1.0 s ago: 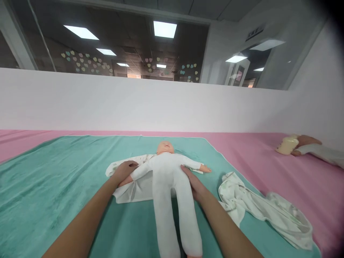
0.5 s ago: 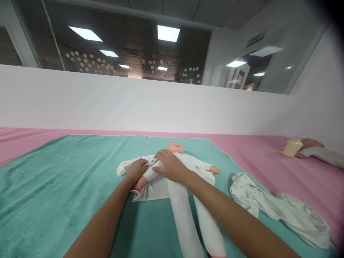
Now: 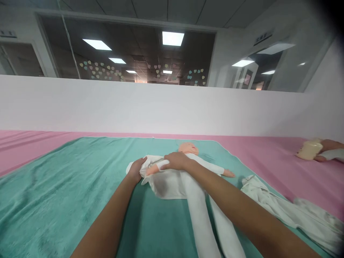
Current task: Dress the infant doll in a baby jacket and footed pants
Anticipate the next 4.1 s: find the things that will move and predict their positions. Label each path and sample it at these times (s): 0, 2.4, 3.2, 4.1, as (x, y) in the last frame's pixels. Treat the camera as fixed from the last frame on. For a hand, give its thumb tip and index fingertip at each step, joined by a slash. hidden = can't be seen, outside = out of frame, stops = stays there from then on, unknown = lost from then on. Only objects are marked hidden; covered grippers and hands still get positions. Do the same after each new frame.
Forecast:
infant doll with white cloth body: (192, 176) (179, 176) (172, 176) (169, 174)
white patterned baby jacket: (167, 182) (171, 171) hidden (186, 178)
left hand: (149, 158)/(149, 160) (164, 156)/(164, 153) (198, 157)/(200, 155) (191, 154)/(194, 154)

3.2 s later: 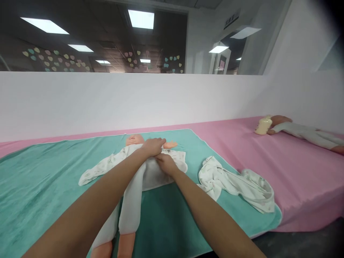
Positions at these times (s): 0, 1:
left hand: (160, 148)/(163, 146) (152, 147)/(156, 146)

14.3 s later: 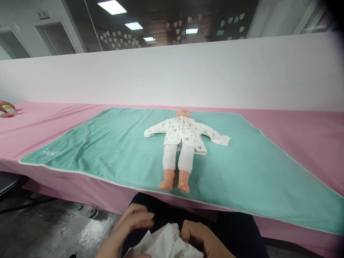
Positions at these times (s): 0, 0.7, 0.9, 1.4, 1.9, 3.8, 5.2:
white patterned baby pants: (164, 244) (182, 199) (177, 189) (197, 175) (195, 176) (191, 167) (190, 170)
right hand: outside/(191, 253) (216, 193)/(203, 189) (193, 158)/(184, 164) (206, 130)/(202, 134) (199, 138)/(190, 136) unknown

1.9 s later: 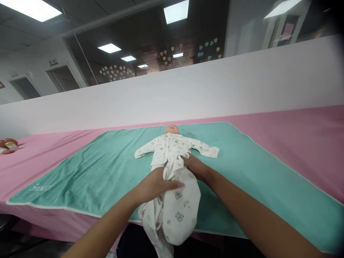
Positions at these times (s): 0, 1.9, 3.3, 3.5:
white patterned baby pants: (172, 202) (167, 191) (164, 196) (161, 198)
left hand: (180, 182)/(182, 174) (163, 175)/(169, 167) unknown

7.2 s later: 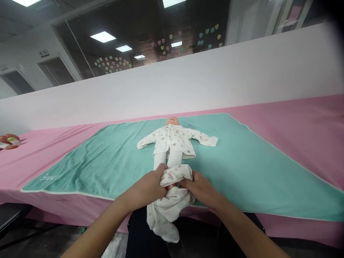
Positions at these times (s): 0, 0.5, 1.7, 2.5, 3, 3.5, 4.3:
white patterned baby pants: (169, 199) (167, 186) (155, 178) (156, 178) (153, 180) (159, 173) (156, 177)
left hand: (170, 187)/(171, 174) (170, 166)/(173, 158) (149, 152)/(152, 149) (151, 150)/(149, 155) (150, 150)/(150, 152) (151, 152)/(155, 153) (153, 151)/(160, 151)
right hand: (178, 179)/(174, 173) (186, 169)/(181, 160) (152, 163)/(156, 165) (158, 166)/(158, 164) (156, 173)/(156, 168) (158, 158)/(157, 157) (155, 164)/(154, 161)

